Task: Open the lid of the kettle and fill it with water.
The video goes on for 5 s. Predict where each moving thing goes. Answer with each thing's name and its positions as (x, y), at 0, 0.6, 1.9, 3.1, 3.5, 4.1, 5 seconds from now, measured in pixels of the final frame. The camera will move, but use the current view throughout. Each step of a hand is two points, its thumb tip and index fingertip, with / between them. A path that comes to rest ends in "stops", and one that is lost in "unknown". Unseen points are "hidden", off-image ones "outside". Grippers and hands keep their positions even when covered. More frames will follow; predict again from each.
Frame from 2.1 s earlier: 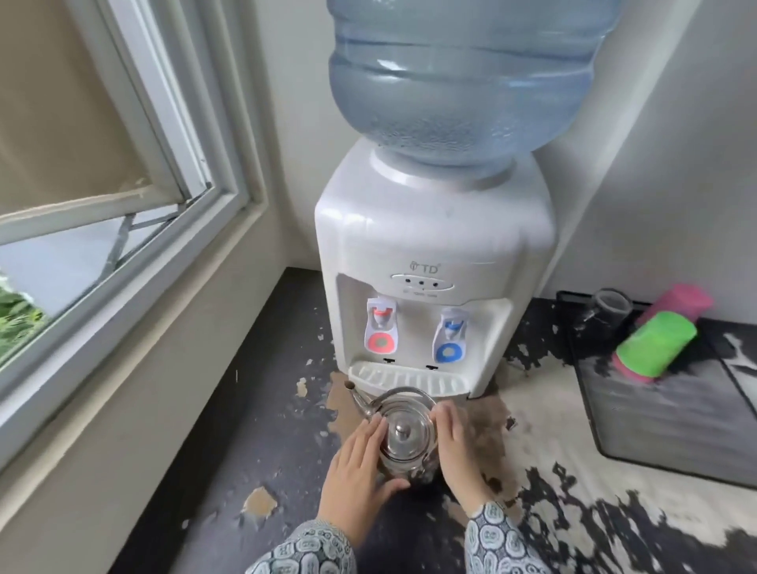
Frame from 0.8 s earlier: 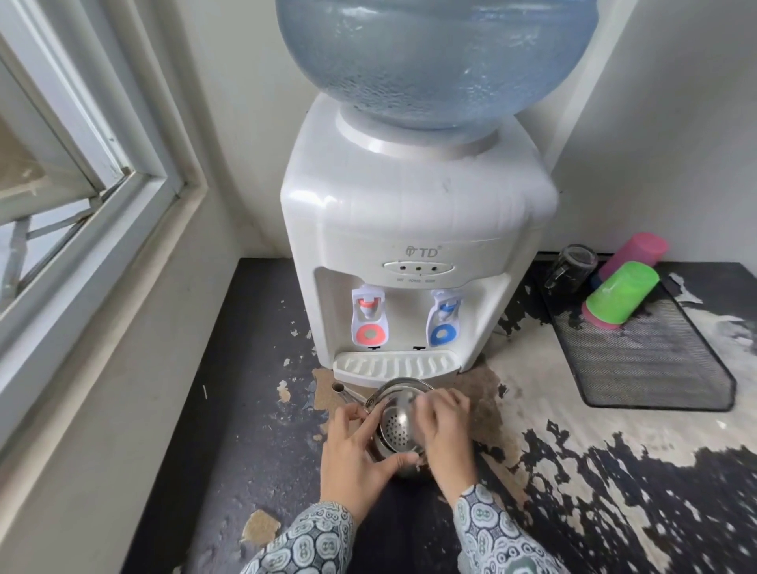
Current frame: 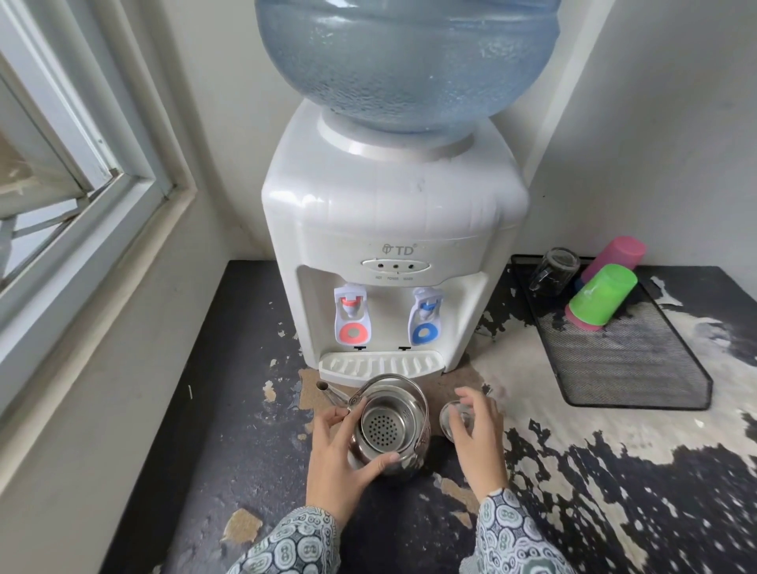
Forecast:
small stainless steel kettle: (388, 431) (372, 428) (355, 377) (348, 366) stops
left hand: (399, 460)/(370, 402) (345, 418)/(341, 385) (372, 417)/(336, 351) (365, 392)/(340, 323) (366, 392)/(341, 321) stops
right hand: (446, 409)/(447, 395) (397, 418)/(403, 417) (381, 381)/(384, 372) (355, 356)/(352, 338) (376, 374)/(367, 346) (375, 373)/(366, 345) (372, 389)/(372, 340)

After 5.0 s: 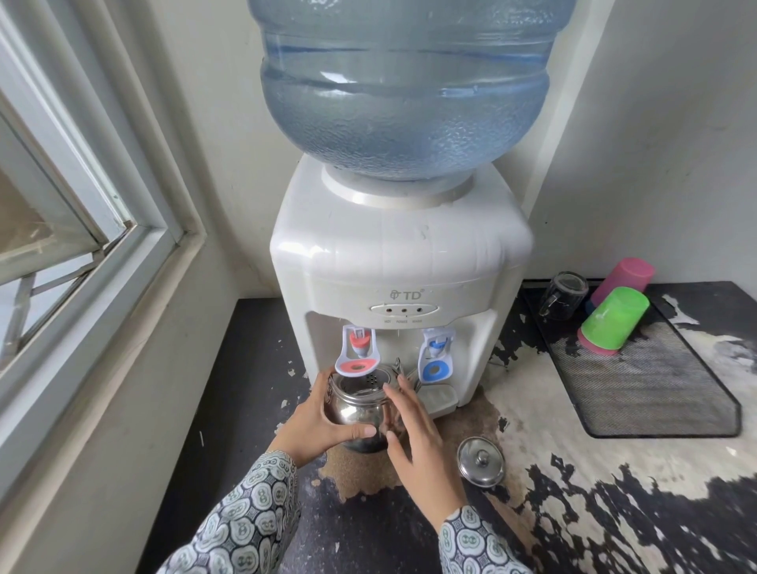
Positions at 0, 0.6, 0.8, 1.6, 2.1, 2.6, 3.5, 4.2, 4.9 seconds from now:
small stainless steel kettle: (361, 409) (359, 409) (360, 410) (357, 409) (358, 410) (358, 412) (356, 413) (373, 422) (403, 486)
red and white dispenser tap lever: (357, 363) (357, 363) (357, 363) (357, 363) (357, 363) (356, 365) (357, 379) (361, 371) (361, 371)
left hand: (380, 434)/(351, 358) (380, 434)/(350, 357) (380, 434)/(350, 357) (377, 436)/(351, 364) (374, 437)/(350, 367) (376, 437)/(349, 366) (378, 444)/(351, 369) (390, 480)/(354, 382) (418, 550)/(370, 442)
right hand: (385, 433)/(383, 382) (388, 443)/(390, 382) (389, 446)/(390, 382) (378, 422)/(374, 370) (373, 381)/(376, 326) (356, 375)/(364, 359) (366, 397)/(368, 388) (390, 435)/(410, 409) (453, 489)/(453, 475)

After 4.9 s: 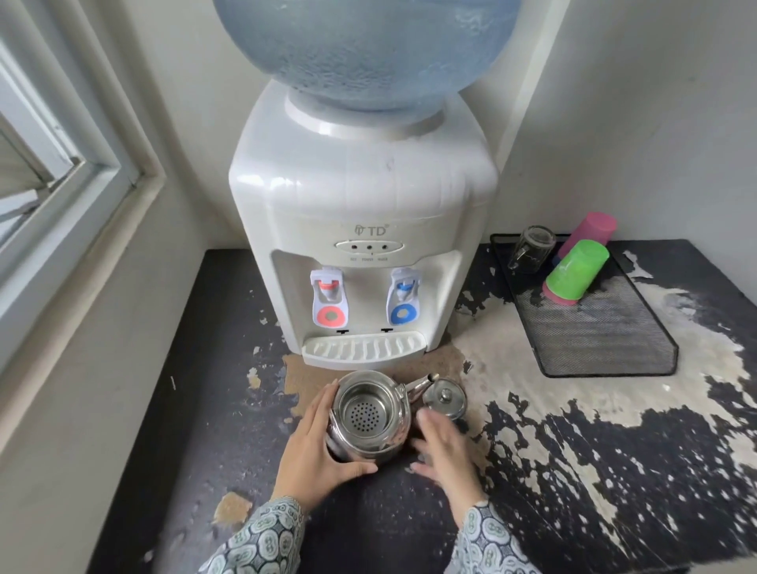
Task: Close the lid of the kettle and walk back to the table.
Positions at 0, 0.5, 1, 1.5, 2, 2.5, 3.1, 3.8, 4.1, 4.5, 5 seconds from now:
small stainless steel kettle: (369, 418) (367, 417) (367, 422) (355, 424) (356, 422) (357, 419) (381, 417) (377, 425) (400, 437) outside outside
round steel kettle lid with knob: (444, 399) (443, 401) (386, 383) (362, 406) (360, 411) (359, 411) (375, 409) (374, 410) (404, 426) outside hidden
left hand: (381, 471)/(339, 381) (381, 470)/(337, 379) (385, 469)/(337, 379) (383, 470)/(336, 379) (382, 466)/(340, 383) (381, 461)/(343, 385) (400, 428)/(357, 390) (372, 396)/(394, 400) (424, 428)/(446, 431) outside outside
right hand: (416, 420)/(417, 409) (448, 406)/(454, 395) (387, 398)/(391, 376) (364, 411)/(359, 387) (364, 417)/(345, 380) (359, 416)/(350, 376) (403, 424)/(404, 414) (379, 410)/(368, 408) (442, 412)/(416, 417) outside outside

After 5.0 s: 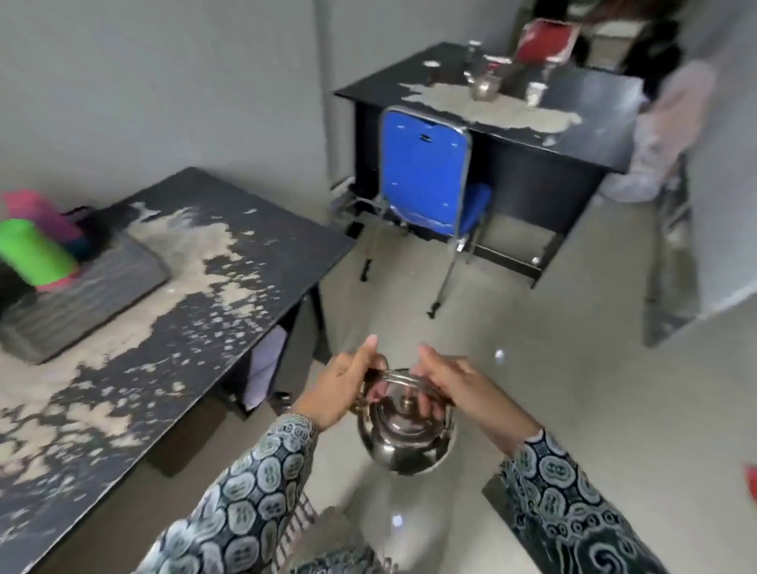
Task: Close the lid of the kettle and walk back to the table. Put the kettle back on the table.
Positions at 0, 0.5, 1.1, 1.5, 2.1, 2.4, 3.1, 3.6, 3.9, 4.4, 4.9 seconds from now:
small stainless steel kettle: (407, 426) (586, 312) (672, 173) (711, 128) (670, 86) (658, 71) (636, 39) (619, 4) outside (563, 28) (539, 51)
round steel kettle lid with knob: (408, 408) (594, 300) (679, 166) (714, 121) (670, 81) (657, 65) (634, 33) outside outside (561, 24) (537, 49)
left hand: (382, 336)/(381, 393) (595, 242)/(581, 284) (688, 125)/(679, 156) (708, 90)/(703, 115) (659, 57)/(667, 70) (641, 64)/(645, 55) (634, 51)/(626, 36) (616, 22)/outside (601, 13)/outside (562, 43)/(556, 26) (541, 69)/(535, 56)
right hand: (414, 347)/(401, 393) (626, 254)/(607, 282) (701, 139)/(697, 155) (717, 99)/(734, 106) (668, 68)/(672, 71) (655, 59)/(657, 57) (641, 16)/(631, 19) outside outside (563, 10)/(563, 12) (539, 37)/(535, 42)

